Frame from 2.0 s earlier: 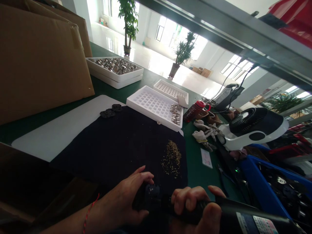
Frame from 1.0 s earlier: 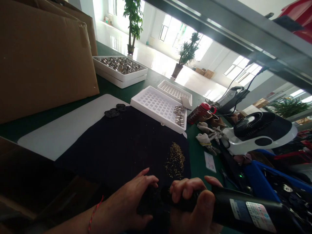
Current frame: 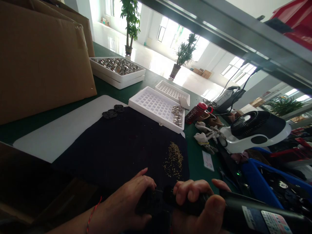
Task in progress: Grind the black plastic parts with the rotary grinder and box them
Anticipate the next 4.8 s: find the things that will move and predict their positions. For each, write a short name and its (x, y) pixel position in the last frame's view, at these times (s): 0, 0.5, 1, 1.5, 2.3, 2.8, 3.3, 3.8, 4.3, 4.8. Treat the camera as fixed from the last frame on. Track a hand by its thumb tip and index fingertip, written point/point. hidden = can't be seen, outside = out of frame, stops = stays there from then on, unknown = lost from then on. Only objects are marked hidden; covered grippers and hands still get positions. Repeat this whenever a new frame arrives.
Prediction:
black handheld rotary grinder: (227, 209) (228, 210) (230, 212) (222, 200) (219, 198) (206, 199) (201, 197) (204, 185) (199, 185) (204, 188)
right hand: (219, 194)/(216, 182) (219, 193)/(216, 183) (222, 195)/(219, 185) (219, 184)/(211, 177) (214, 181)/(207, 176) (178, 182)/(186, 178) (171, 178)/(180, 177) (179, 170)/(187, 164) (168, 172)/(179, 167) (228, 214)/(186, 168)

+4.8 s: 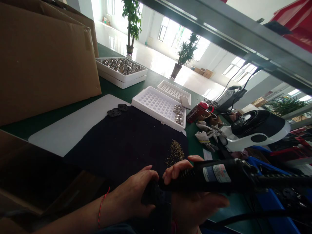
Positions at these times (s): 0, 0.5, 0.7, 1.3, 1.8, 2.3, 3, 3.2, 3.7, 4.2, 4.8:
black handheld rotary grinder: (205, 177) (199, 170) (197, 170) (200, 174) (219, 182) (211, 181) (210, 181) (216, 183) (218, 191) (211, 185) (201, 174)
right hand: (225, 197)/(189, 160) (225, 182)/(183, 156) (224, 184)/(181, 159) (239, 200)/(183, 161) (267, 191)/(216, 168) (246, 184)/(215, 171) (244, 185)/(213, 170) (266, 198)/(217, 172) outside/(200, 172) (271, 233)/(193, 166) (262, 210)/(182, 163)

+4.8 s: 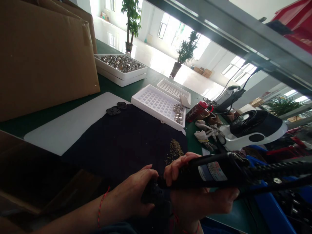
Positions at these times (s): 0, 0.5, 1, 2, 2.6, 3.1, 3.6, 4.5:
black handheld rotary grinder: (202, 174) (200, 176) (223, 185) hidden hidden (222, 192) (221, 194) hidden
black plastic part: (152, 191) (152, 191) (154, 191) outside hidden hidden hidden hidden
small silver metal cylinder: (162, 122) (162, 122) (162, 122) (162, 122) (162, 122) (161, 121) (156, 183) (156, 183)
left hand: (148, 206)/(159, 180) (149, 205)/(159, 180) (149, 205)/(159, 181) outside (148, 117)/(150, 116) (164, 125)/(161, 122) (149, 185)/(161, 178) (158, 194)/(159, 165)
right hand: (264, 209)/(183, 162) (236, 217)/(182, 163) (303, 232)/(209, 162) unknown

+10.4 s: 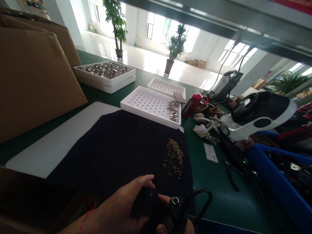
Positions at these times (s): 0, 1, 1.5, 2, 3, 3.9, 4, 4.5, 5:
black handheld rotary grinder: hidden hidden (268, 206) (255, 192) (225, 215) (219, 212) (218, 211) (215, 206) (206, 199)
left hand: (135, 215)/(154, 180) (137, 207)/(154, 180) (135, 206)/(151, 181) (136, 207)/(149, 181) (140, 210)/(154, 182) (141, 213)/(154, 182) (142, 214)/(154, 182) stops

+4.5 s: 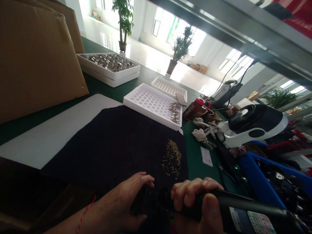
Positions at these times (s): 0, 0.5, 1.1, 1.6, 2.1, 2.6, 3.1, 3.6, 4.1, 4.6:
black handheld rotary grinder: (220, 209) (211, 201) (262, 232) (259, 208) (250, 202) (256, 212) (222, 215) (216, 212) (204, 220) outside
left hand: (137, 213)/(153, 181) (138, 213)/(154, 182) (136, 209)/(153, 184) (135, 204)/(154, 185) (135, 205)/(154, 185) (135, 206)/(153, 181) (139, 216)/(153, 183) (141, 216)/(154, 184) (142, 216)/(154, 184) (137, 211)/(153, 183)
right hand: (212, 192)/(204, 186) (183, 179)/(184, 185) (277, 220)/(270, 206) (255, 190)/(249, 190) (248, 184)/(241, 185) (254, 192)/(246, 191) (211, 195)/(206, 189) (201, 191)/(199, 190) (172, 194)/(175, 203) (278, 231)/(267, 219)

